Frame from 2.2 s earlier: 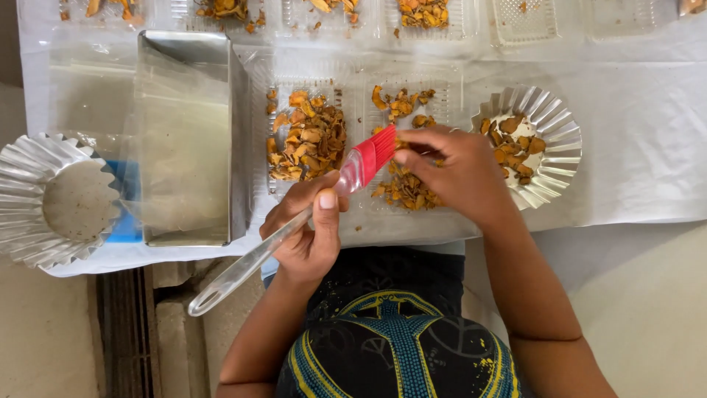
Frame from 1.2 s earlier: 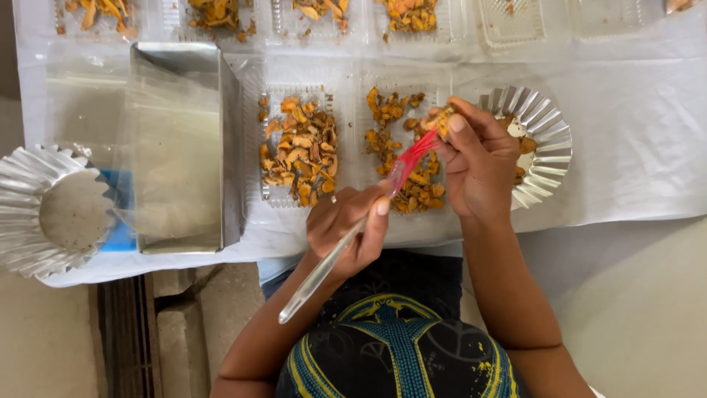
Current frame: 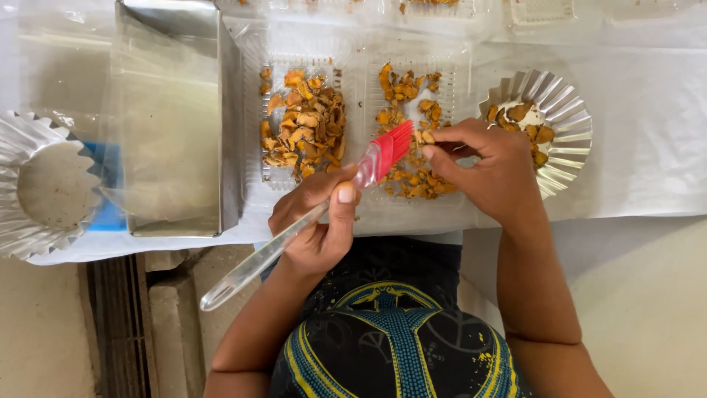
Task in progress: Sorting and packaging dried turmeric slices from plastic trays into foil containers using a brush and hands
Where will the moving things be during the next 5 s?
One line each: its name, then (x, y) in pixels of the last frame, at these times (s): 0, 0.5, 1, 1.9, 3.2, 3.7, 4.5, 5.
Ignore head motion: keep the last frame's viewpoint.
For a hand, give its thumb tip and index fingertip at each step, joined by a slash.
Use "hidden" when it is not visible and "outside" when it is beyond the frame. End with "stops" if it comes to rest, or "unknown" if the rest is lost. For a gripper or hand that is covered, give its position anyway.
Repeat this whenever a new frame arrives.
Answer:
red silicone brush with clear handle: (325, 207) (358, 208) (322, 203) (326, 207) (338, 186) (332, 180) (326, 187) (359, 188)
pinch of dried turmeric slices: (424, 139) (453, 113) (525, 127) hidden hidden hidden hidden hidden
pinch of dried turmeric slices: hidden hidden hidden hidden hidden hidden (415, 120) (438, 101)
left hand: (346, 183)/(358, 169) (378, 188)/(386, 178) (344, 187)/(350, 169) (348, 181)/(356, 169) (362, 171)/(358, 146) (353, 158)/(353, 128) (341, 175)/(352, 148) (370, 178)/(383, 162)
right hand: (426, 150)/(429, 136) (454, 126)/(456, 112) (523, 141)/(541, 114) (440, 130)/(443, 101) (421, 197)/(421, 163) (410, 141)/(407, 115) (424, 128)/(417, 111) (445, 117)/(451, 97)

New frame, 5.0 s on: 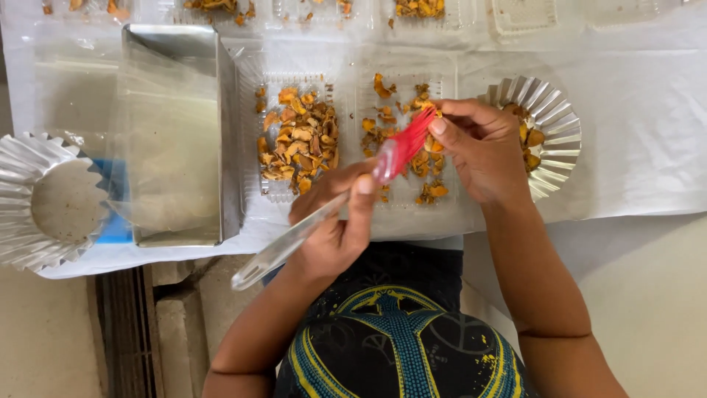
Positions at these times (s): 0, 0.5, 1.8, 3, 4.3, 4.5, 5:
red silicone brush with clear handle: (351, 195) (338, 231) (324, 194) (329, 190) (290, 194) (282, 186) (284, 187)
left hand: (361, 184)/(374, 170) (362, 215)/(376, 191) (332, 181)/(337, 148) (342, 177)/(347, 147) (301, 186)/(304, 156) (290, 184)/(293, 151) (290, 180)/(294, 146)
right hand: (436, 126)/(441, 107) (441, 124)/(443, 104) (427, 140)/(408, 109) (400, 157)/(387, 138) (529, 127)/(525, 112) (422, 111)/(424, 77) (378, 138)/(370, 115)

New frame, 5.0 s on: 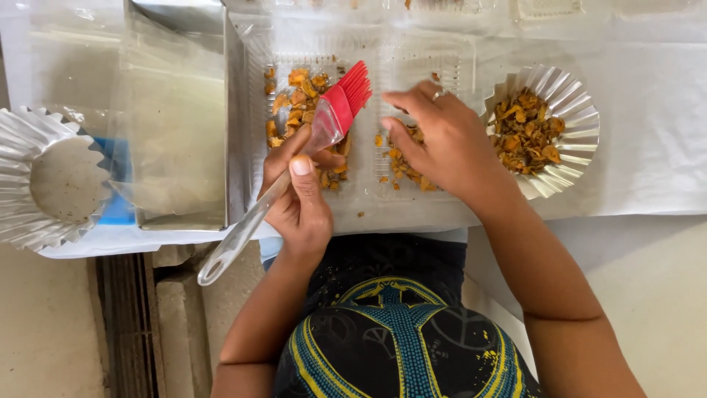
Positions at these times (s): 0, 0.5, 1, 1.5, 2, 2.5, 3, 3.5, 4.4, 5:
red silicone brush with clear handle: (293, 171) (287, 173) (287, 171) (289, 171) (295, 181) (350, 194) (351, 205) (329, 190) (337, 175) (334, 172)
pinch of dried turmeric slices: hidden hidden hidden hidden hidden (441, 110) (443, 113) (548, 119) hidden hidden
left hand: (300, 164)/(304, 129) (298, 167)/(299, 132) (295, 166)/(298, 130) (294, 164)/(301, 130) (302, 167)/(311, 133) (358, 183)/(373, 158) (366, 190)/(382, 167) (345, 178)/(350, 152) (355, 161)/(363, 135) (353, 159)/(359, 133)
right hand: (389, 124)/(382, 99) (368, 112)/(375, 113) (412, 129)/(412, 125) (428, 177)/(426, 145) (403, 153)/(399, 132) (451, 118)/(452, 103) (454, 120)/(451, 106) (544, 133)/(549, 122) (460, 132)/(447, 129) (436, 143)/(416, 119)

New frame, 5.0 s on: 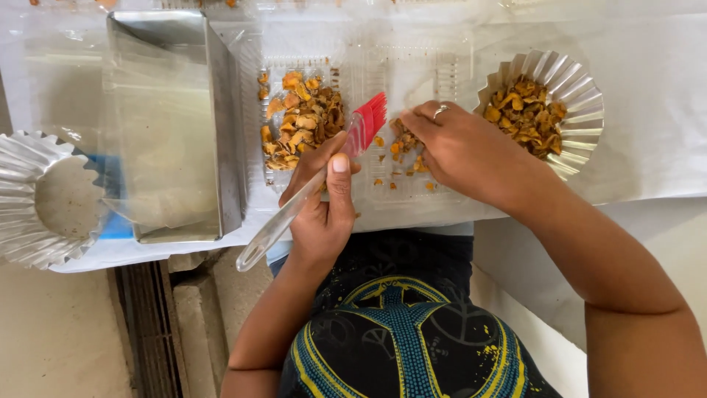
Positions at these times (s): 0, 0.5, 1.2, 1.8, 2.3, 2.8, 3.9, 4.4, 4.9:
red silicone brush with clear handle: (321, 178) (323, 179) (364, 202) (332, 195) (331, 184) (329, 182) (348, 158) (347, 156) (341, 146)
pinch of dried turmeric slices: hidden hidden (440, 106) (538, 117) hidden hidden hidden hidden hidden
left hand: (340, 163)/(344, 137) (341, 166)/(345, 139) (370, 190)/(384, 170) (353, 180)/(355, 154) (351, 174)/(347, 140) (344, 164)/(348, 135) (364, 160)/(354, 121) (344, 166)/(351, 126) (339, 173)/(351, 148)
right hand: (429, 139)/(407, 116) (418, 157)/(400, 136) (451, 116)/(442, 110) (533, 128)/(548, 102) (383, 191)/(393, 120) (383, 165)/(385, 140) (436, 158)/(425, 140) (452, 159)/(430, 136) (455, 164)/(435, 137)

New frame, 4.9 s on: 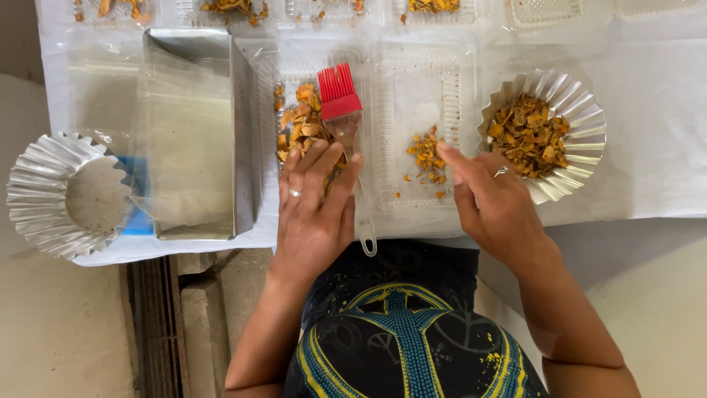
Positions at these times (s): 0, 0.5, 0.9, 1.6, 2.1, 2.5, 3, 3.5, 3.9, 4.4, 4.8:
left hand: (346, 182)/(358, 159) (331, 208)/(331, 191) (327, 201)/(329, 185) (330, 202)/(331, 186) (334, 207)/(332, 185) (334, 221)/(329, 204) (340, 228)/(334, 206) (343, 206)/(367, 187) (348, 205)/(374, 188) (347, 212)/(376, 181) (345, 210)/(373, 183)
right hand: (458, 178)/(438, 152) (430, 209)/(438, 184) (432, 216)/(442, 191) (433, 207)/(443, 180) (431, 208)/(445, 179) (442, 208)/(452, 185) (438, 212)/(451, 185) (454, 173)/(459, 150) (416, 182)/(411, 140) (412, 174)/(402, 144) (426, 172)/(409, 162)

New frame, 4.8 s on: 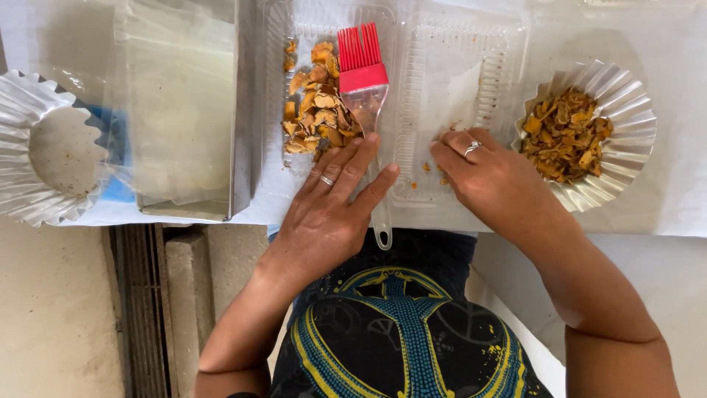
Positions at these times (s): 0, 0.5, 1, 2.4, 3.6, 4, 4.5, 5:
red silicone brush with clear handle: (370, 133) (370, 133) (370, 133) (370, 133) (370, 133) (370, 133) (372, 132) (332, 195)
pinch of dried turmeric slices: hidden hidden hidden hidden hidden hidden (439, 158) (484, 125)
left hand: (356, 193)/(394, 168) (357, 193)/(394, 169) (354, 192)/(393, 171) (364, 194)/(382, 180) (363, 196)/(381, 183) (358, 198)/(385, 180) (358, 164)/(384, 148) (361, 188)/(355, 170)
right hand: (451, 159)/(434, 146) (449, 152)/(440, 151) (444, 151)/(443, 152) (444, 154)/(439, 149) (448, 149)/(442, 145) (469, 148)/(450, 127) (463, 166)/(437, 140) (487, 128)/(491, 109)

